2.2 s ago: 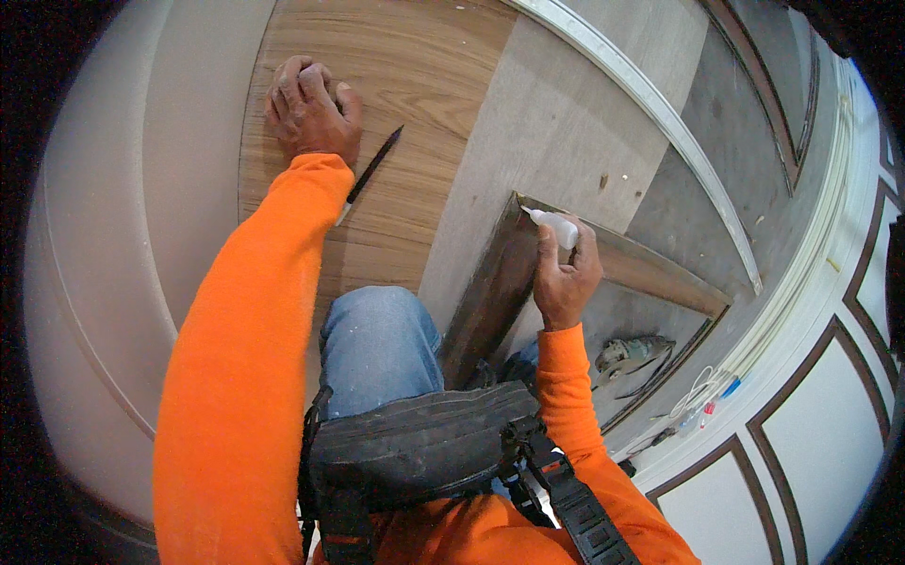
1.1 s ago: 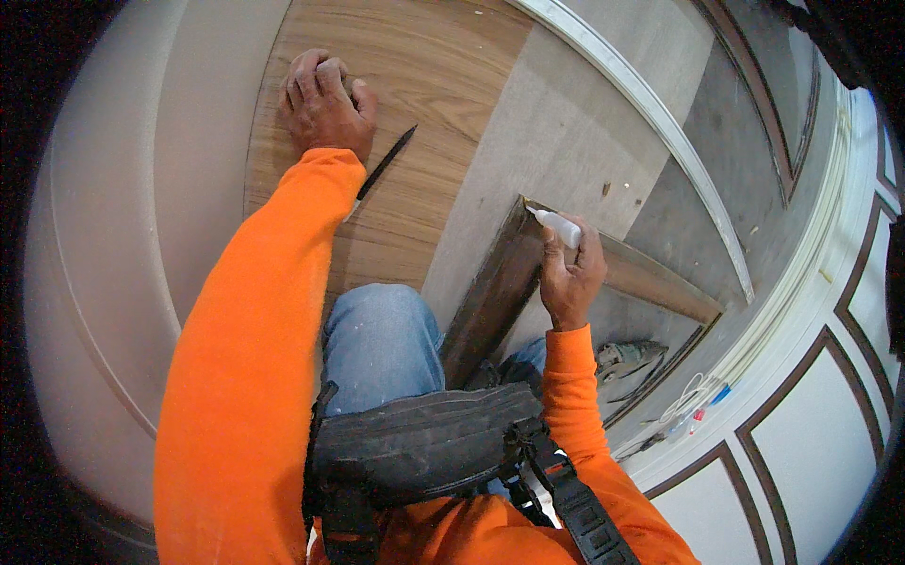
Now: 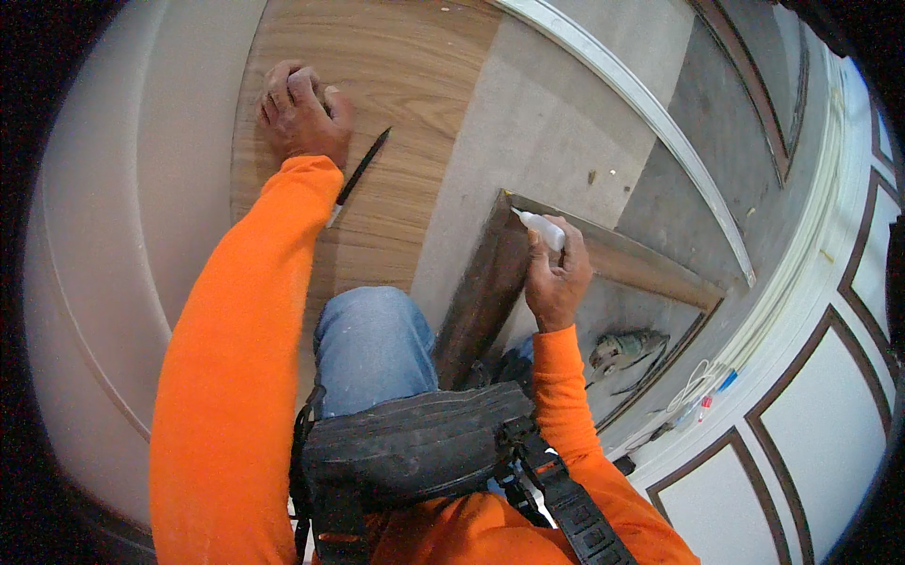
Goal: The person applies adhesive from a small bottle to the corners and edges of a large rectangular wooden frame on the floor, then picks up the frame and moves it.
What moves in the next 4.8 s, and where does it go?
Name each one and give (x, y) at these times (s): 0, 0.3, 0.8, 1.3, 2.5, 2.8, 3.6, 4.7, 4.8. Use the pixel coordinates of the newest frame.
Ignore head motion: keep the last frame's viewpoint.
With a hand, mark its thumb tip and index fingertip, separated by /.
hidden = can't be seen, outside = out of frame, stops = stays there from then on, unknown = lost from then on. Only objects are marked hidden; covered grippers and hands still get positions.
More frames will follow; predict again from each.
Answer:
small white glue bottle: (543, 230) (542, 234) (545, 245) (561, 238) (678, 352) (698, 342) (714, 309) hidden hidden
left hand: (329, 89)/(316, 77) (329, 87)/(315, 76) (326, 88)/(310, 76) (316, 92)/(303, 81) (698, 254)/(700, 251) (696, 250)/(700, 249) (692, 247)/(699, 251) (698, 232)/(708, 235) (696, 231)/(706, 235)
right hand: (534, 231)/(547, 220) (534, 238)/(547, 227) (540, 247)/(552, 237) (555, 245)/(560, 237) (678, 350)/(673, 350) (700, 337)/(693, 339) (717, 302)/(713, 310) (722, 297)/(725, 304) (722, 295)/(725, 300)

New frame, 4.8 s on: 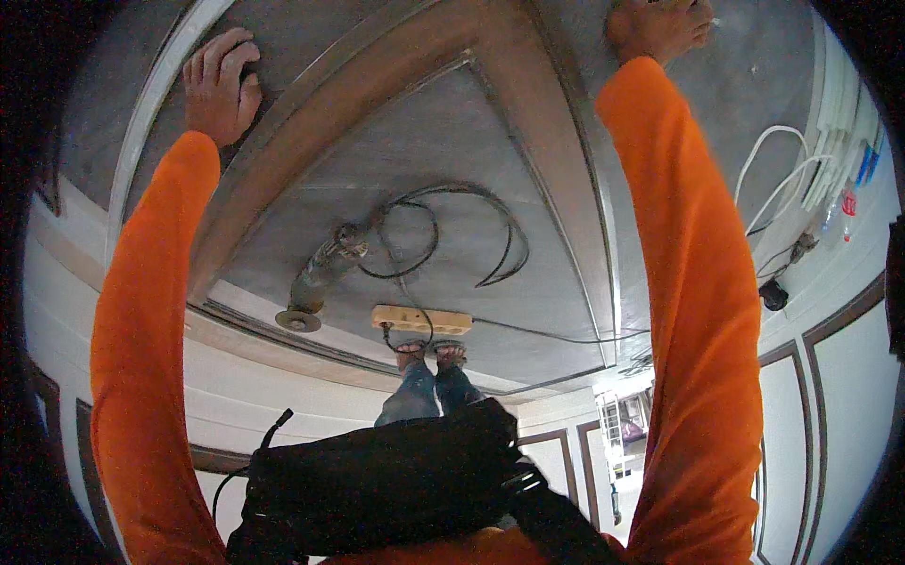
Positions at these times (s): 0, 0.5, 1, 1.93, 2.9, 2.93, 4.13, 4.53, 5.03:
small white glue bottle: hidden outside (660, 2) outside hidden hidden hidden hidden hidden
left hand: (245, 77)/(252, 54) (265, 96)/(267, 71) (276, 109)/(278, 75) (245, 62)/(243, 37) outside outside outside outside outside
right hand: outside outside outside/(664, 1) outside unknown

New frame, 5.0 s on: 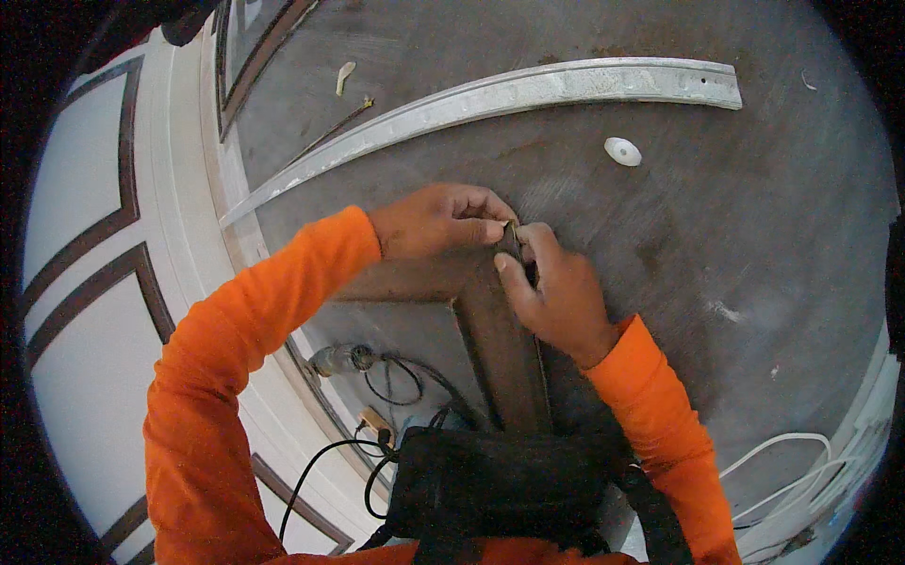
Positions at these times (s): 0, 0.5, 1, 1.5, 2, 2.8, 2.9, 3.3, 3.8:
left hand: (503, 232)/(510, 228) (517, 232)/(517, 219) (479, 174)/(485, 164) (389, 377)/(400, 374) (418, 392)/(429, 387) (387, 386)/(377, 382) (389, 384)/(380, 379) (396, 370)/(380, 368) (398, 376)/(381, 375)
right hand: (504, 258)/(520, 237) (521, 241)/(523, 235) (563, 222)/(565, 205) (569, 226)/(572, 213) (589, 214)/(601, 196) (632, 203)/(652, 183) (626, 205)/(650, 186) (725, 185)/(762, 186) (700, 140)/(709, 128)

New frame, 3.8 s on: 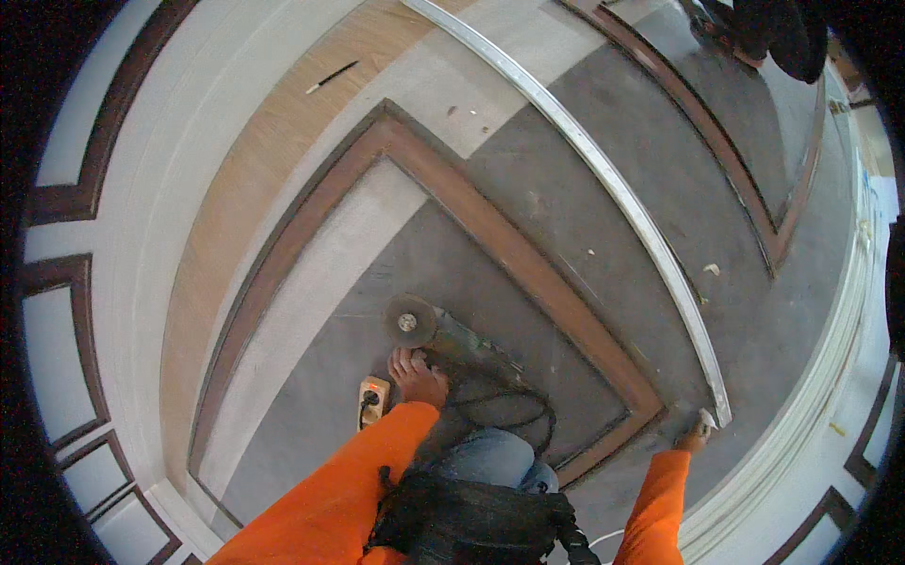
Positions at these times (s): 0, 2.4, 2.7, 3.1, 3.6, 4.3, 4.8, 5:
small white glue bottle: (707, 420) hidden hidden hidden hidden hidden hidden (407, 87)
left hand: (434, 366)/(418, 352) (488, 362)/(473, 343) (486, 363)/(471, 341) (489, 359)/(472, 338) (465, 344)/(447, 324) (382, 559)/(381, 554) (401, 517)/(401, 510) (392, 508)/(388, 501)
right hand: (702, 414)/(703, 410) (511, 179)/(522, 161) (560, 304)/(567, 286) (559, 335)/(567, 310) (546, 363)/(551, 336) (466, 451)/(465, 424) (554, 489)/(563, 458) (627, 515)/(640, 486)

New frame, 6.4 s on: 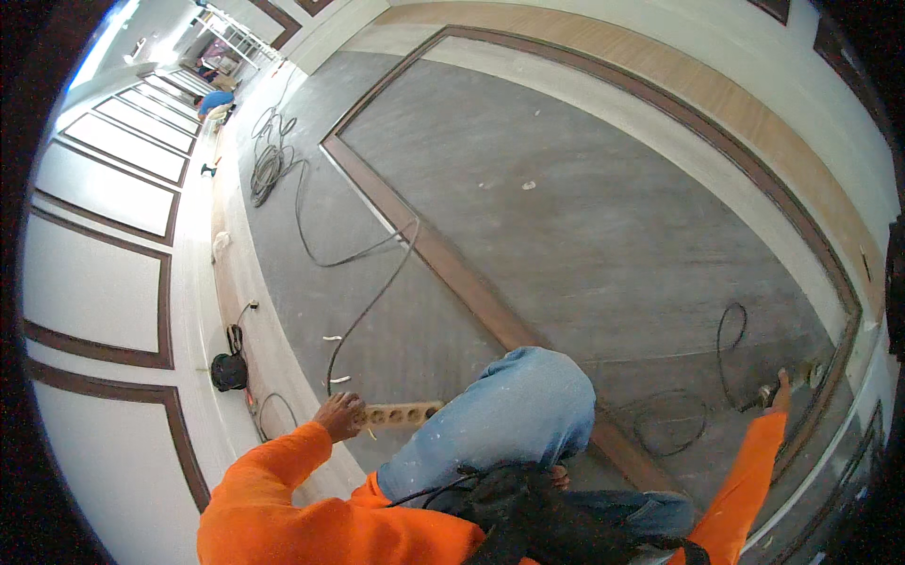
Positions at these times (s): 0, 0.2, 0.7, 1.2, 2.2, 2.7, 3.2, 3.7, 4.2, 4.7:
large rectangular wooden frame: (488, 308) (488, 308) (488, 308) (488, 308) (616, 419) (606, 419) (591, 404) (536, 414) (716, 384) hidden
beige power strip: (396, 414) (374, 426) hidden hidden hidden hidden hidden hidden (384, 453) hidden
green angle grinder: (786, 384) (771, 405) outside outside outside stops
left hand: (356, 433)/(362, 405) (337, 434)/(349, 415) (414, 334)/(416, 316) (443, 314)/(436, 297) (458, 259)/(456, 266) (450, 252)/(451, 264) (422, 243)/(425, 259) (401, 227)/(406, 246) (393, 160)/(402, 180) (402, 26)/(409, 48)
right hand: (784, 368)/(774, 376) (777, 394)/(768, 393) outside outside (601, 549)/(597, 552) (599, 548)/(594, 552) (582, 556)/(578, 562) (646, 548)/(622, 534) (735, 538)/(719, 537) unknown

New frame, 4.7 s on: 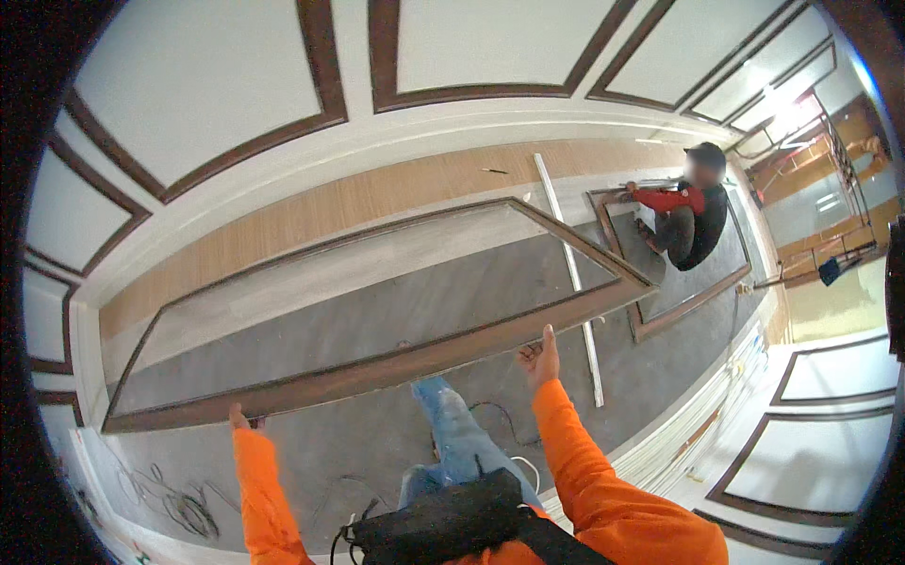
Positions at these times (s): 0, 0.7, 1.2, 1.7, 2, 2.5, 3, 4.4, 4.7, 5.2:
large rectangular wooden frame: (403, 367) (411, 202) (318, 174) (278, 166) (252, 177) (230, 168) (217, 182) (185, 464) (203, 474) (215, 447)
left hand: (236, 401)/(244, 403) (155, 277)/(166, 287) (160, 222)/(170, 229) (126, 262)/(149, 253) (107, 273)/(125, 258) (105, 254)/(121, 241) (66, 272)/(80, 265) (107, 461)/(121, 446) (120, 474)/(134, 460) (116, 462)/(140, 453)
right hand: (549, 327)/(534, 332) (641, 203)/(644, 208) (461, 134)/(459, 147) (364, 99)/(358, 119) (388, 105)/(363, 117) (398, 86)/(374, 107) (332, 96)/(332, 124) (448, 446)/(412, 412) (444, 445)/(410, 417) (429, 418)/(420, 388)

